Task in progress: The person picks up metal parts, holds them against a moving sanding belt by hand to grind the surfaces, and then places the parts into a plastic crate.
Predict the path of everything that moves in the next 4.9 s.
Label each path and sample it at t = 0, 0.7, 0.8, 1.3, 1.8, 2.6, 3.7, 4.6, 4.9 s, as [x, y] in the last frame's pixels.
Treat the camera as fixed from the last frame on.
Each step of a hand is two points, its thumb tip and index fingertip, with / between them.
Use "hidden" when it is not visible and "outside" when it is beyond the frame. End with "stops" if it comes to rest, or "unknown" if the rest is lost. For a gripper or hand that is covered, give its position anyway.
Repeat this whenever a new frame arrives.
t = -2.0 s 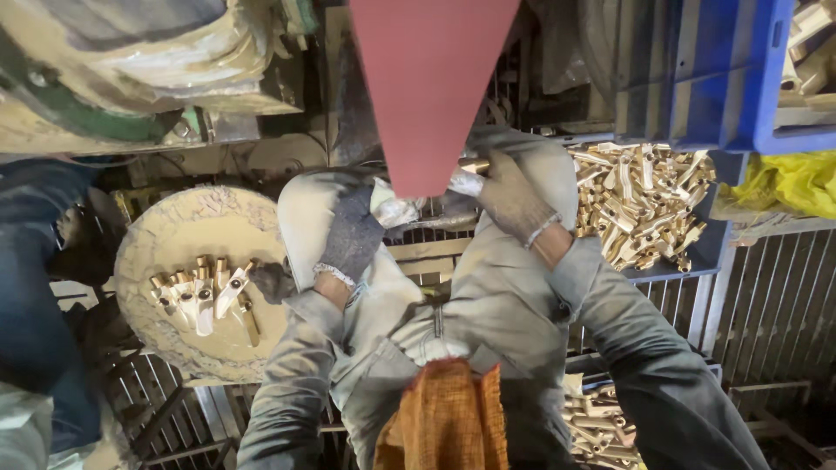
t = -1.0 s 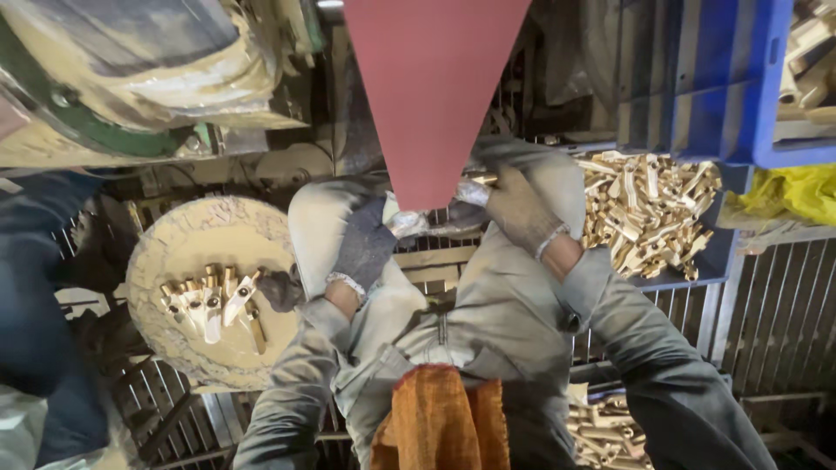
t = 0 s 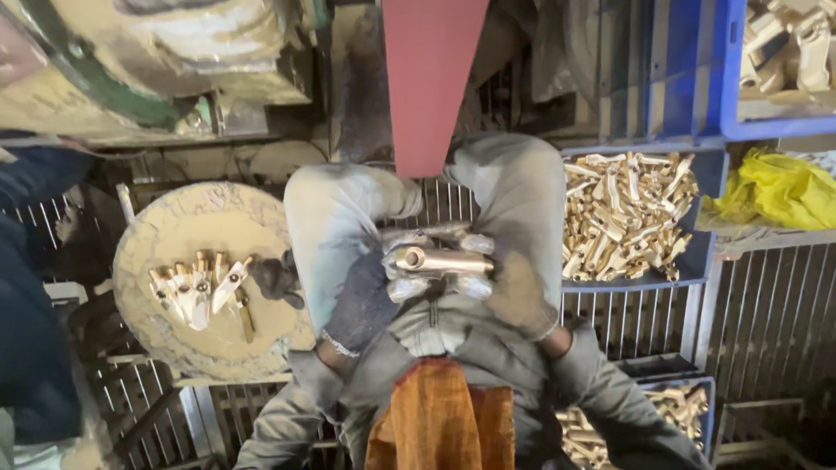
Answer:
brass faucet handle part: [441, 261] [427, 205] [428, 204] [433, 217] [435, 213] [438, 210] [440, 196] [639, 252] [715, 235]
left hand: [425, 285]/[422, 254] [417, 223]/[407, 197] [410, 216]/[402, 193] [410, 200]/[417, 191] [413, 212]/[409, 193] [411, 213]/[411, 200] [403, 217]/[400, 187] [400, 228]/[400, 207] [397, 229]/[397, 207]
right hand: [456, 281]/[461, 247] [431, 233]/[436, 210] [430, 231]/[437, 212] [429, 229]/[431, 222] [438, 225]/[437, 213] [450, 208]/[442, 204] [490, 204]/[493, 194] [643, 243]/[645, 255] [714, 231]/[734, 233]

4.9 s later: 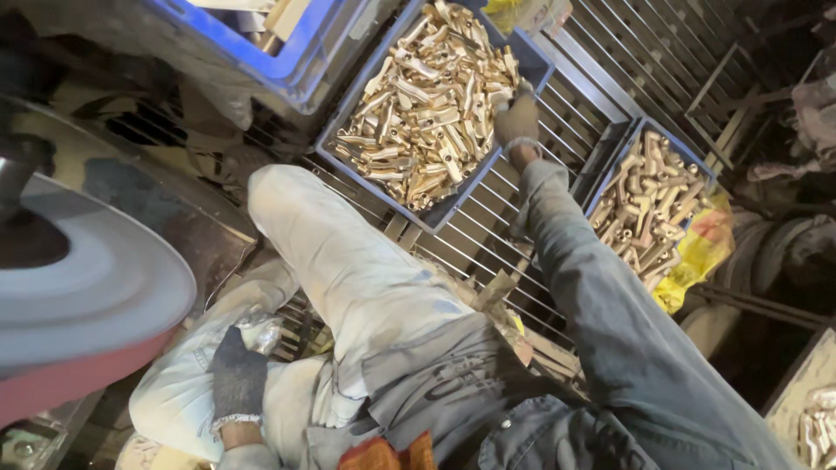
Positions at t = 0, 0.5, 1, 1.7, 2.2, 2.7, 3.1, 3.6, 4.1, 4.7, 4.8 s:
brass faucet handle part: hidden hidden hidden hidden hidden hidden outside outside [234, 436] [228, 460] [223, 461]
left hand: [255, 344]/[241, 326] [250, 340]/[230, 317] outside [128, 455]/[135, 457] [130, 454]/[134, 457] outside outside outside outside outside outside
right hand: [501, 99]/[520, 84] [415, 203]/[412, 179] [285, 316]/[259, 305] [254, 346]/[221, 337] [240, 358]/[215, 344] [244, 353]/[215, 342] [246, 354]/[221, 339] [251, 361]/[213, 351] [236, 392]/[244, 399] outside/[216, 430] outside/[214, 421]

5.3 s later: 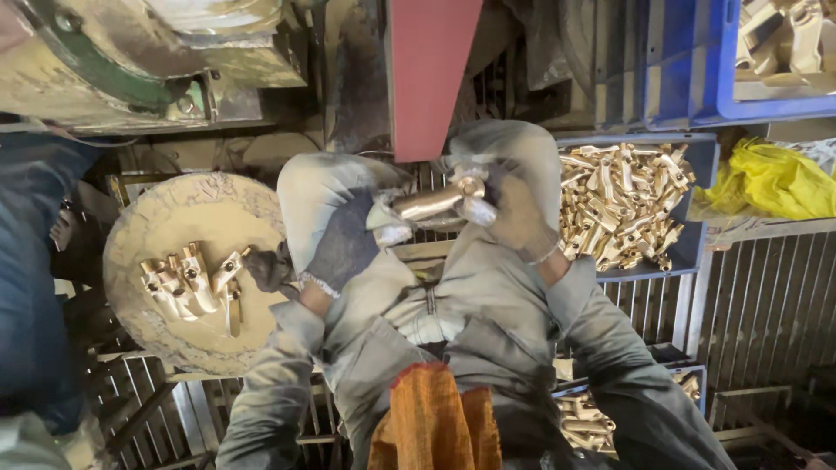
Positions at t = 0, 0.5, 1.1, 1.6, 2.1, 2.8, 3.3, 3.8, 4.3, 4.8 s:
brass faucet handle part: [438, 201] [426, 174] [416, 175] [422, 171] [430, 216] [412, 180] [478, 259] [423, 286] [442, 272] [438, 204]
left hand: [409, 231]/[385, 207] [399, 197]/[384, 182] [395, 178]/[395, 179] [393, 185]/[385, 171] [402, 242]/[382, 209] [375, 195]/[381, 183] [436, 311]/[430, 282] [383, 278]/[390, 272] [388, 302]/[380, 257] [394, 231]/[378, 210]
right hand: [457, 206]/[455, 172] [448, 169]/[450, 149] [441, 140]/[443, 144] [444, 152]/[445, 141] [454, 225]/[450, 192] [441, 148]/[452, 162] [494, 232]/[457, 237] [450, 304]/[430, 266] [463, 290]/[467, 243] [450, 220]/[456, 180]

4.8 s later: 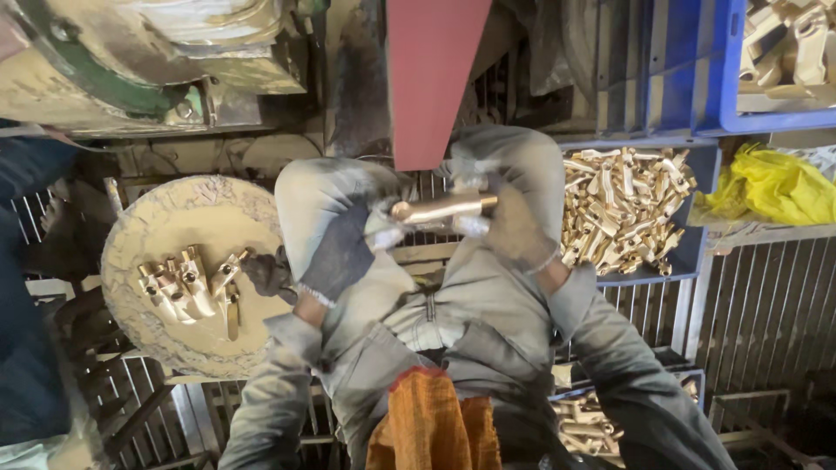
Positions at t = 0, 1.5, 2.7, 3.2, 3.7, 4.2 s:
brass faucet handle part: [443, 208] [441, 174] [448, 172] [447, 197] [430, 256] [422, 193]
left hand: [398, 234]/[382, 213] [394, 195]/[392, 181] [405, 186]/[405, 174] [408, 214]/[406, 198] [415, 274]/[417, 232] [407, 207]/[394, 182]
right hand: [454, 224]/[461, 184] [445, 175]/[456, 147] [457, 175]/[460, 160] [469, 198]/[461, 189] [435, 264]/[422, 236] [424, 220]/[428, 199]

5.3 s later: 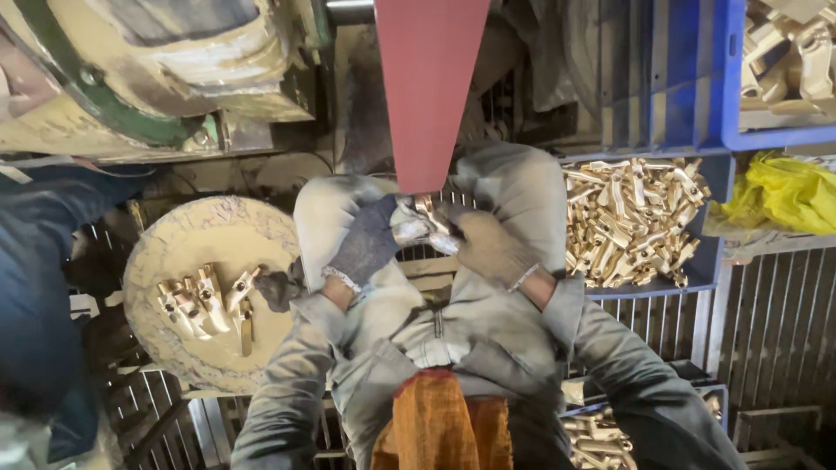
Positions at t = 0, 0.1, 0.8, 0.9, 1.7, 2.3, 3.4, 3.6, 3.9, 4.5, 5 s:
brass faucet handle part: [430, 215] [432, 218] [438, 223] [439, 225] [440, 201] [445, 196] [558, 295] [587, 287] [628, 275] hidden hidden
left hand: [416, 222]/[404, 202] [414, 219]/[403, 201] [412, 221]/[416, 203] [411, 225]/[416, 209] [424, 215]/[421, 198] [424, 216]/[422, 197] [356, 277]/[360, 262] [375, 274]/[380, 259] [392, 273]/[394, 258] [442, 256]/[448, 236] [414, 336]/[400, 296]
right hand: [443, 235]/[436, 211] [438, 240]/[441, 220] [442, 235]/[438, 223] [442, 235]/[439, 234] [461, 217]/[453, 199] [479, 207]/[467, 188] [558, 290]/[564, 305] [558, 308]/[565, 322] [630, 275]/[616, 298] [607, 312]/[617, 300] [631, 333]/[645, 325]

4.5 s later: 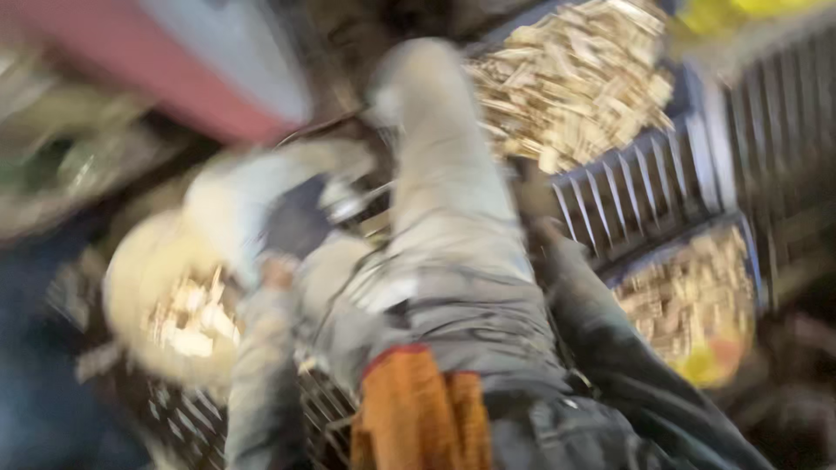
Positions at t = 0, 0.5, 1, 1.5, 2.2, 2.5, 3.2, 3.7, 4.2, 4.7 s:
brass faucet handle part: hidden [79, 430] [79, 430] [79, 430] [79, 430] [79, 430] [79, 430] [76, 415] [42, 467] [169, 336]
left hand: [309, 205]/[305, 183] [270, 294]/[238, 264] [135, 465]/outside [49, 418]/[38, 427] [58, 390]/[50, 414] [56, 388]/[45, 403] outside [61, 415]/[50, 411] [39, 463]/[13, 466] [166, 364]/[153, 354]
right hand: [514, 169]/[518, 153] [478, 173]/[485, 157] [281, 238]/[267, 221] [276, 241]/[252, 224] [265, 230]/[243, 208] [260, 230]/[234, 208] [248, 230]/[248, 214] [256, 237]/[251, 220] [253, 240]/[235, 223] [199, 356]/[201, 309]

